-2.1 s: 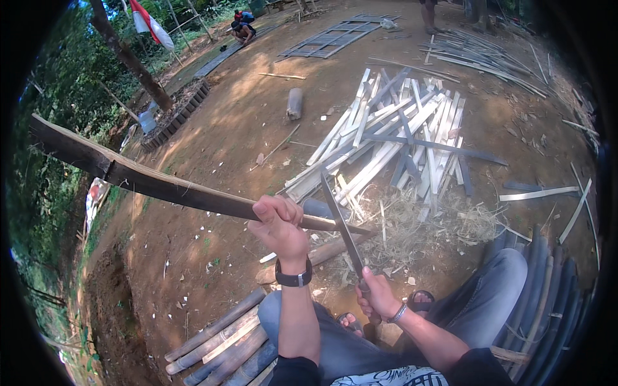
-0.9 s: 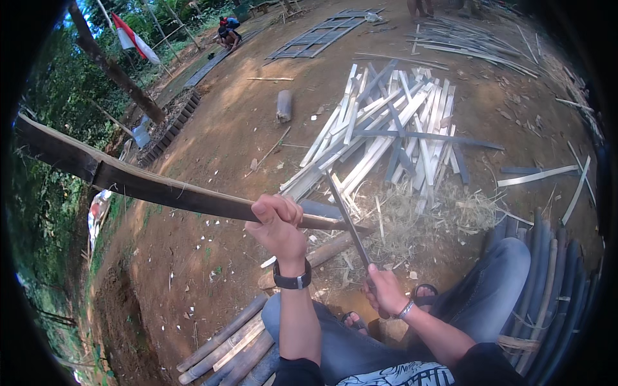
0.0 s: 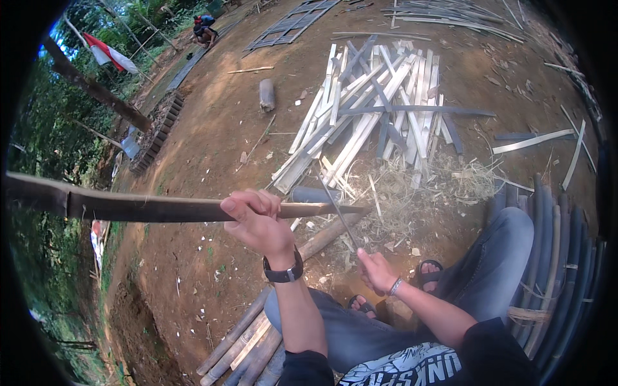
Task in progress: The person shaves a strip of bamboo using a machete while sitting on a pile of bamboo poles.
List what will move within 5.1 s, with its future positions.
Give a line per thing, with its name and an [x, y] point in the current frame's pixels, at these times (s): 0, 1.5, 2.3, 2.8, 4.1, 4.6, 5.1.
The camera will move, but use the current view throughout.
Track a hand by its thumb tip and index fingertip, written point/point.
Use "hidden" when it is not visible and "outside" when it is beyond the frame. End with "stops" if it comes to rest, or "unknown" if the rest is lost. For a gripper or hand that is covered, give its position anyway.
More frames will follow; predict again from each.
long dark bamboo strip: [205, 210] [211, 231] [196, 237] [197, 242] [208, 243] [213, 243] [212, 254]
machete: [346, 227] [333, 220] [359, 222] [339, 226] [354, 223] [324, 226] [335, 226]
left hand: [212, 207]/[250, 213] [211, 229]/[251, 230] [197, 237]/[236, 235] [204, 239]/[242, 237] [188, 245]/[225, 244] [190, 250]/[228, 249] [192, 267]/[233, 260]
right hand: [364, 245]/[365, 272] [354, 244]/[360, 274] [365, 236]/[370, 261] [346, 248]/[354, 275] [355, 239]/[361, 265] [347, 249]/[357, 275] [353, 245]/[370, 269]

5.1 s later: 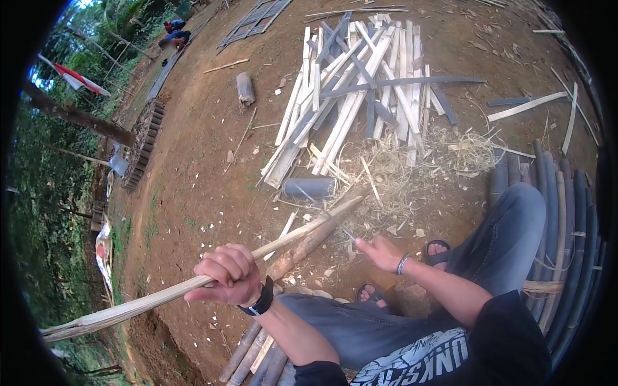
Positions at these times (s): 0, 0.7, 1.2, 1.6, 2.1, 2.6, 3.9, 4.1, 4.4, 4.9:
long dark bamboo strip: [201, 281] [205, 268] [236, 251] [236, 250] [240, 247] [243, 241] [232, 250] [233, 251] [235, 247] [234, 246]
machete: [333, 219] [337, 221] [353, 210] [355, 207] [338, 214] [350, 217] [319, 212] [302, 223] [314, 220] [350, 212]
left hand: [183, 299]/[225, 282] [171, 283]/[209, 272] [165, 274]/[204, 267] [163, 276]/[201, 272] [162, 274]/[200, 271] [160, 268]/[197, 264] [160, 275]/[196, 272] [162, 275]/[200, 271] [161, 273]/[200, 269] [159, 271]/[198, 267]
right hand: [355, 238]/[375, 260] [351, 236]/[365, 258] [357, 225]/[364, 250] [356, 223]/[364, 248] [354, 225]/[361, 250] [362, 228]/[370, 249] [332, 237]/[352, 259] [333, 244]/[354, 265] [340, 238]/[358, 259] [353, 226]/[361, 249]

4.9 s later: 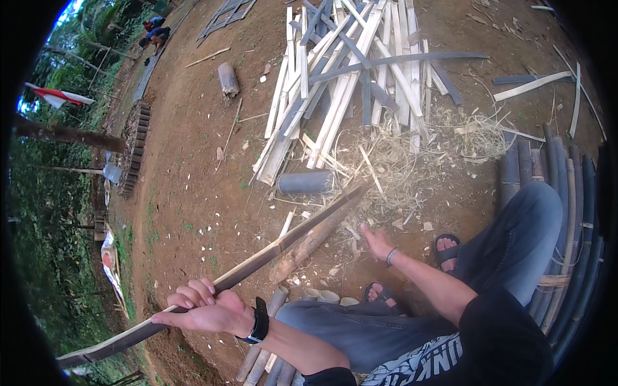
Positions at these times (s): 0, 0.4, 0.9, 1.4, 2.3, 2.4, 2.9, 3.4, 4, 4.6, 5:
long dark bamboo strip: [224, 283] [226, 279] [228, 280] [231, 272] [165, 298] [169, 284] [141, 232] [113, 245] [127, 228] [132, 244] [135, 253]
machete: [351, 212] [350, 215] [347, 214] [349, 217] [368, 189] [350, 159] [292, 142] [312, 124] [303, 195] [287, 217] [283, 224]
left hand: [152, 323]/[190, 311] [152, 323]/[189, 310] [150, 321]/[186, 308] [146, 316]/[183, 307] [155, 306]/[180, 286] [154, 300]/[174, 273] [93, 242]/[117, 205] [31, 234]/[66, 207] [41, 211]/[84, 185] [38, 217]/[82, 195] [39, 231]/[84, 209]
right hand: [356, 228]/[366, 251] [359, 223]/[368, 249] [357, 225]/[365, 253] [361, 225]/[370, 249] [371, 211]/[386, 220] [376, 208]/[394, 207] [365, 185]/[385, 165] [390, 170]/[394, 152] [359, 221]/[372, 230] [343, 243]/[352, 255] [335, 247]/[349, 269]

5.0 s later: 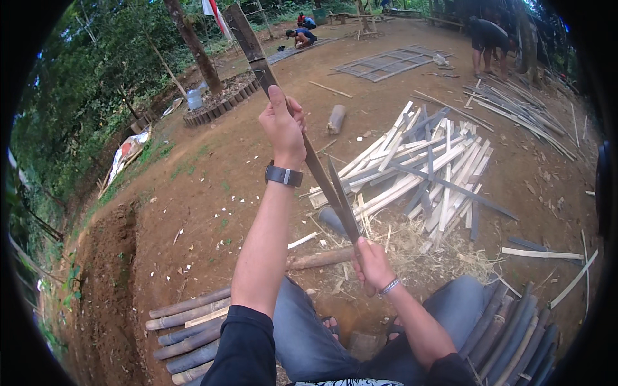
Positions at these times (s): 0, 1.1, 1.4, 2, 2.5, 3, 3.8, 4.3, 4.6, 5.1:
long dark bamboo strip: [305, 150] [326, 148] [318, 149] [312, 163] [309, 170] [308, 172] [310, 181] [277, 232] [273, 259] [288, 267]
machete: [346, 207] [349, 202] [347, 212] [339, 212] [357, 237] [349, 230] [335, 223] [334, 259] [334, 275] [321, 279]
left hand: [270, 88]/[296, 112] [293, 83]/[314, 110] [280, 92]/[304, 118] [268, 107]/[294, 132] [252, 117]/[284, 139] [250, 124]/[285, 144] [246, 137]/[285, 153] [197, 224]/[244, 222] [185, 268]/[233, 262] [213, 269]/[254, 268]
right hand: [361, 236]/[355, 258] [359, 248]/[359, 265] [358, 254]/[359, 270] [354, 252]/[356, 267] [355, 259]/[358, 276] [353, 263]/[356, 277] [350, 268]/[347, 286] [347, 299]/[348, 311] [346, 318]/[347, 326] [338, 328]/[339, 331]

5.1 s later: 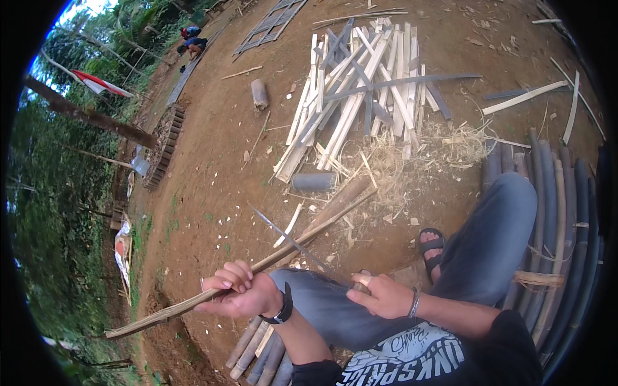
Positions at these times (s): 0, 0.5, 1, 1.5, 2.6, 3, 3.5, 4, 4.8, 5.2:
long dark bamboo strip: [256, 268] [269, 281] [268, 280] [270, 276] [269, 273] [268, 272] [262, 268] stops
machete: [307, 254] [330, 241] [318, 247] [312, 248] [350, 237] [331, 233] [343, 217] [319, 228] [329, 228] [351, 221]
left hand: [194, 310]/[225, 289] [207, 337]/[241, 313] [206, 334]/[239, 312] [206, 331]/[241, 308] unknown
right hand: [351, 291]/[359, 291] [360, 268]/[370, 290] [354, 272]/[368, 284] [357, 271]/[369, 283] [366, 254]/[376, 274] [355, 262]/[369, 278] [355, 247]/[369, 269] [355, 254]/[373, 275] [359, 248]/[374, 268] [362, 246]/[376, 266]

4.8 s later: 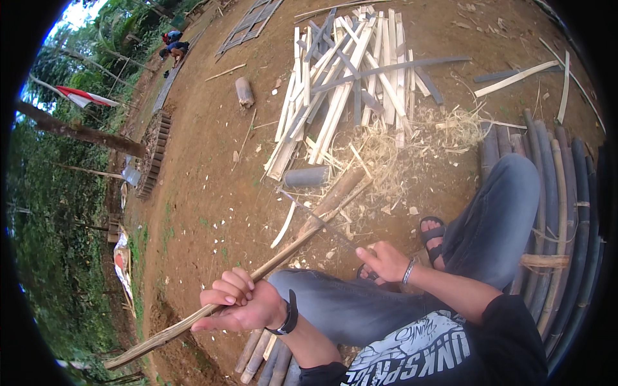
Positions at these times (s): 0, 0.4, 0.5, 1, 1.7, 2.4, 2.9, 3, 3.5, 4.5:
long dark bamboo strip: [258, 275] [258, 275] [256, 274] [260, 278] [236, 257] [240, 256] [249, 253] [249, 251] [257, 251] [260, 246]
machete: [326, 226] [348, 217] [323, 233] [348, 220] [334, 224] [319, 212] [332, 210] [330, 214] [326, 202] [337, 207]
left hand: [193, 330]/[230, 305] [192, 330]/[229, 305] [192, 330]/[227, 305] [195, 334]/[232, 309] [167, 295]/[200, 271] [165, 293]/[196, 275] [166, 295]/[200, 282] [166, 294]/[199, 282] [170, 295]/[197, 288] [165, 292]/[192, 287]
right hand: [359, 245]/[377, 263] [362, 242]/[378, 262] [361, 251]/[380, 267] [360, 239]/[382, 261] [351, 236]/[370, 257] [347, 227]/[370, 248] [351, 223]/[373, 244] [353, 223]/[373, 243] [347, 219]/[371, 236] [351, 219]/[371, 238]

